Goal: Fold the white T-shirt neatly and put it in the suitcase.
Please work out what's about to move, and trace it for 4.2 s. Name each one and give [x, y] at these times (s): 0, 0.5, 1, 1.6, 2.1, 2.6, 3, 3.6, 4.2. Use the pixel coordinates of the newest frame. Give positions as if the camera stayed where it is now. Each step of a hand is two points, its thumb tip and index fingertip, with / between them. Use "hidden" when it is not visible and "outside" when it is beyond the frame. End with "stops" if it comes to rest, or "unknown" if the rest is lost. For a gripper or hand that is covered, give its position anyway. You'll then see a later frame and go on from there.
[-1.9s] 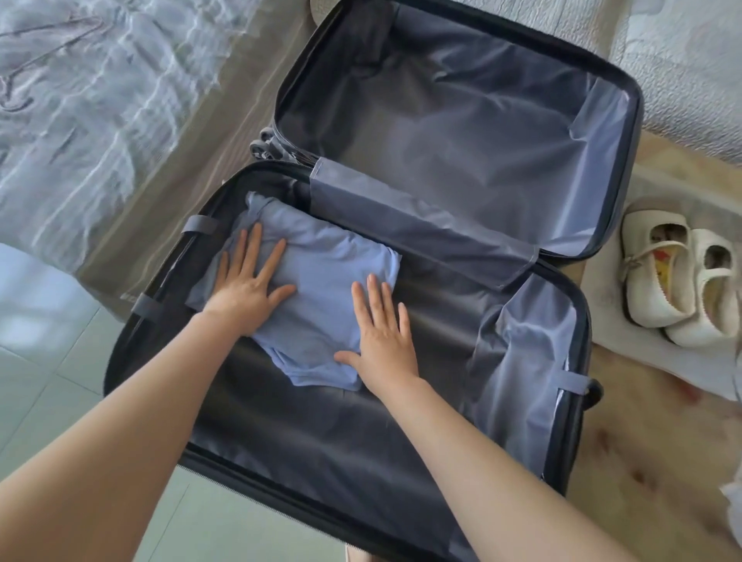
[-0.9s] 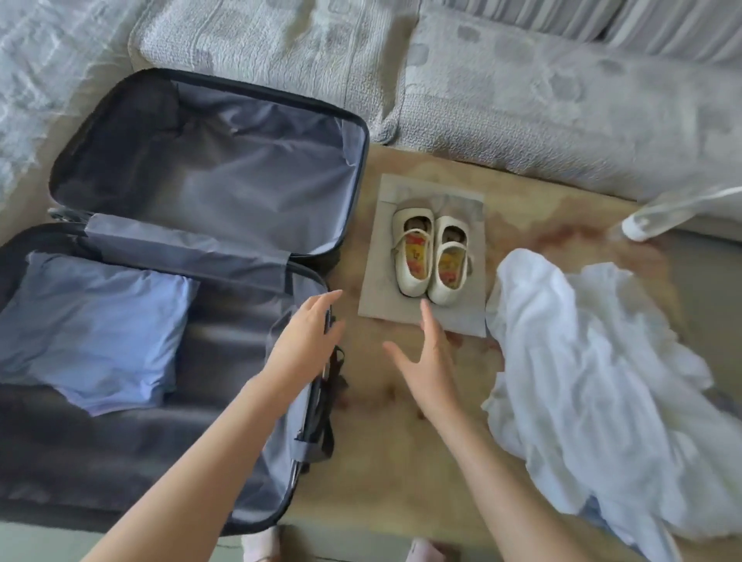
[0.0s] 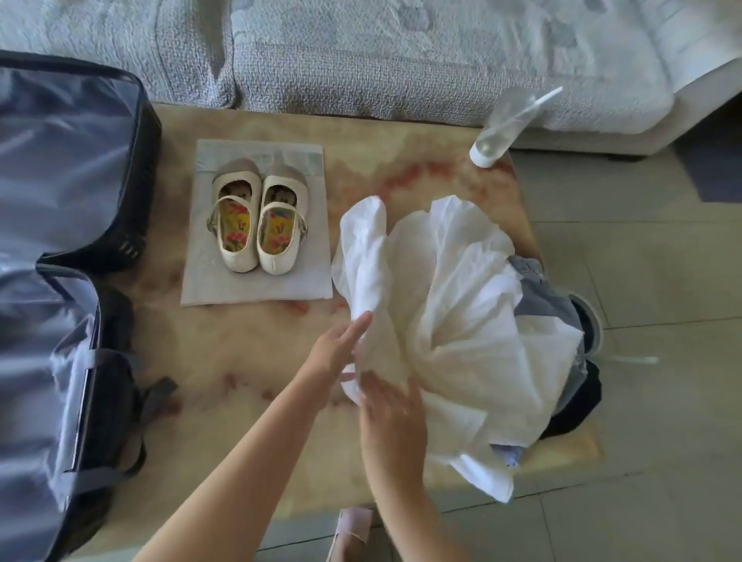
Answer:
white T-shirt with bear print: [383, 336] [320, 352] [302, 355] [299, 351] [293, 349] [295, 355] [301, 356] [293, 370] [296, 362]
left hand: [372, 318]/[370, 329] [261, 363]/[263, 367] [255, 430]/[269, 414] [275, 434]/[284, 427] [218, 438]/[266, 443] [206, 436]/[214, 425] [206, 381]/[215, 368] [210, 415]/[214, 417] [256, 363]/[266, 364]
right hand: [369, 401]/[358, 382] [387, 373]/[399, 343] [316, 476]/[334, 434] [305, 380]/[314, 398] [272, 400]/[275, 419] [253, 453]/[252, 461] [295, 331]/[286, 324] [300, 409]/[309, 382] [281, 396]/[289, 397]

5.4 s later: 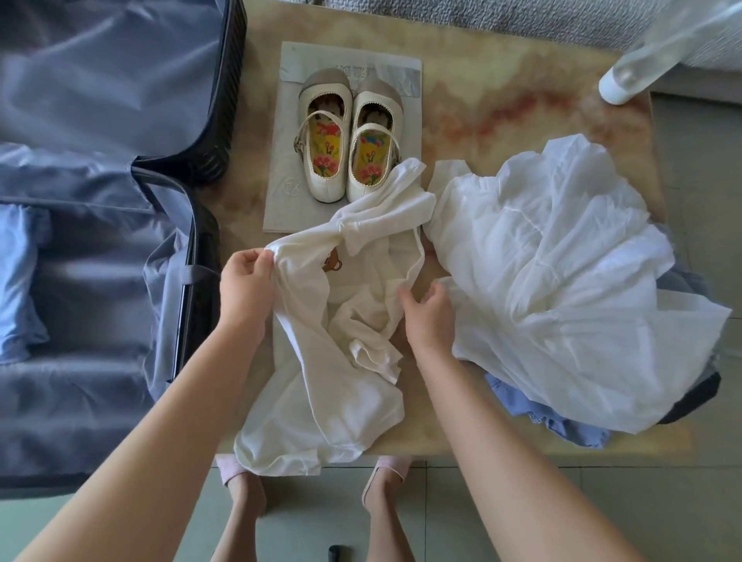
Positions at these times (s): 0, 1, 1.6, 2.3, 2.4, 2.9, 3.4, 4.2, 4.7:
white T-shirt with bear print: [342, 319] [351, 281] [354, 295] [325, 245] [321, 239] [337, 252] [337, 247] [315, 259] [313, 256]
left hand: [263, 248]/[267, 250] [270, 305]/[275, 299] [333, 230]/[310, 208] [142, 152]/[149, 131] [149, 160]/[150, 137] [282, 267]/[299, 250] [320, 327]/[322, 345] [259, 352]/[254, 343] [253, 347]/[248, 337]
right hand: [402, 280]/[430, 281] [455, 102]/[466, 109] [468, 178]/[470, 197] [458, 111]/[457, 80] [466, 89]/[460, 52] [404, 269]/[404, 255] [326, 379]/[326, 377] [343, 329]/[350, 335] [350, 326]/[363, 332]

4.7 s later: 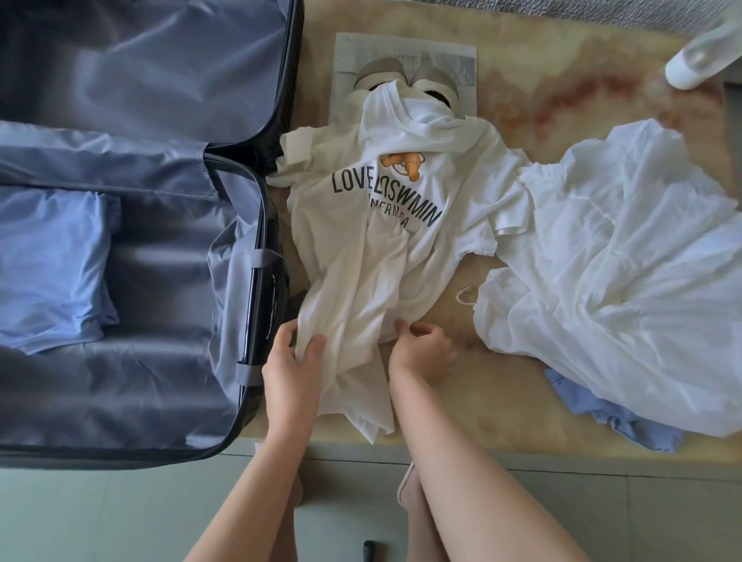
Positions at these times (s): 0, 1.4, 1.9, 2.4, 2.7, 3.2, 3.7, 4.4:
white T-shirt with bear print: [373, 243] [398, 271] [408, 279] [413, 276] [409, 274] [409, 280] stops
left hand: [319, 332]/[314, 322] [331, 357]/[309, 331] [326, 392]/[293, 364] [327, 403]/[338, 383] [333, 431]/[312, 384] [317, 419]/[287, 429] [320, 431]/[300, 423] [380, 433]/[380, 400]
right hand: [405, 317]/[417, 323] [493, 381]/[494, 388] [562, 398]/[558, 404] [441, 462]/[459, 425] [415, 468]/[415, 444] [431, 475]/[426, 465] [429, 458]/[417, 451] [378, 379]/[369, 381]

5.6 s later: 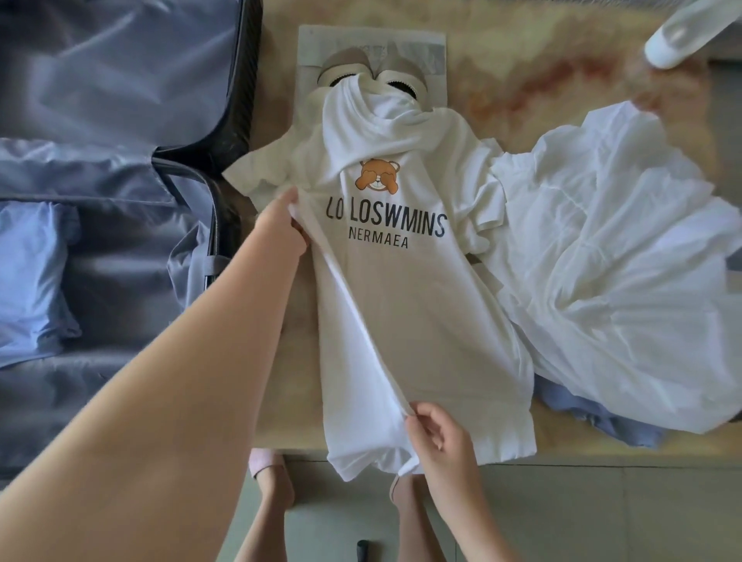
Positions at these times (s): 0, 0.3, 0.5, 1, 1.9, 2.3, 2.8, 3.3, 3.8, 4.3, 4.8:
white T-shirt with bear print: [400, 278] [400, 275] [411, 276] [427, 274] [461, 281] [450, 278] [443, 273] [439, 274] [449, 274] [411, 270] [407, 278]
left hand: [308, 185]/[304, 197] [286, 142]/[268, 149] [329, 123]/[318, 122] [370, 120]/[362, 117] [464, 138]/[422, 90] [466, 176]/[419, 125] [435, 316]/[408, 255] [388, 378]/[362, 342] [404, 371]/[388, 369] [333, 365]/[334, 367] [328, 448]/[315, 447]
right hand: [406, 418]/[399, 422] [426, 416]/[417, 410] [449, 425]/[436, 412] [466, 417]/[454, 424] [529, 420]/[523, 412] [547, 418]/[540, 413] [532, 426]/[540, 416] [521, 426]/[533, 417] [517, 439]/[523, 438] [456, 438]/[460, 434] [463, 459]/[461, 466]

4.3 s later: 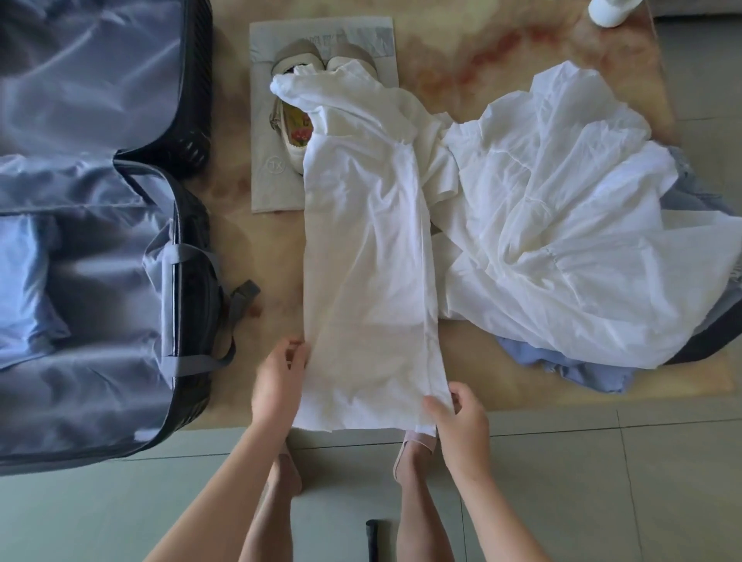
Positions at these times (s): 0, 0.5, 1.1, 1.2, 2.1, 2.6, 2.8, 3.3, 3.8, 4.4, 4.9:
white T-shirt with bear print: [371, 243] [368, 252] [365, 250] [365, 250] [345, 252] [346, 247] [349, 248] [344, 250] [360, 252] [357, 249] [360, 237]
left hand: [304, 340]/[306, 343] [306, 417]/[294, 418] [281, 439]/[280, 421] [281, 443]/[282, 428] [231, 467]/[238, 444] [219, 446]/[230, 435] [224, 442]/[239, 430] [242, 426]/[251, 424] [266, 453]/[277, 443] [297, 367]/[302, 357] [287, 343]/[277, 328]
right hand: [427, 398]/[430, 394] [434, 416]/[433, 423] [427, 422]/[425, 423] [429, 422]/[427, 423] [398, 448]/[397, 450] [366, 452]/[366, 457] [378, 453]/[380, 459] [356, 442]/[363, 457] [427, 448]/[429, 452] [447, 340]/[450, 337] [428, 322]/[427, 328]

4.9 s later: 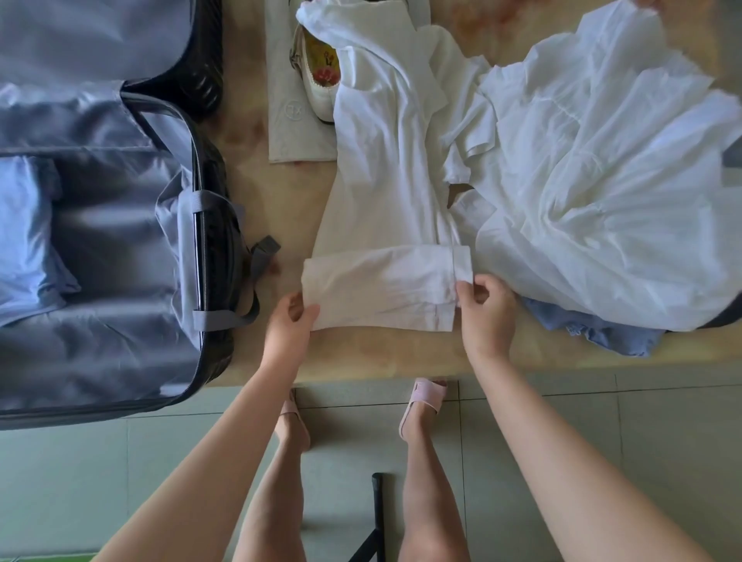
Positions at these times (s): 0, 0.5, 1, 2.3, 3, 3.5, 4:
white T-shirt with bear print: [392, 191] [390, 190] [387, 190] [387, 192] [385, 194] [387, 202] [388, 219]
left hand: [313, 301]/[301, 287] [334, 329]/[328, 302] [376, 328]/[344, 300] [299, 309]/[299, 295] [299, 300]/[303, 301] [323, 341]/[316, 338] [305, 398]/[312, 395]
right hand: [460, 283]/[458, 289] [459, 302]/[456, 304] [452, 292]/[449, 300] [434, 322]/[443, 324] [440, 325]/[449, 319] [442, 369]/[451, 350] [446, 423]/[444, 409]

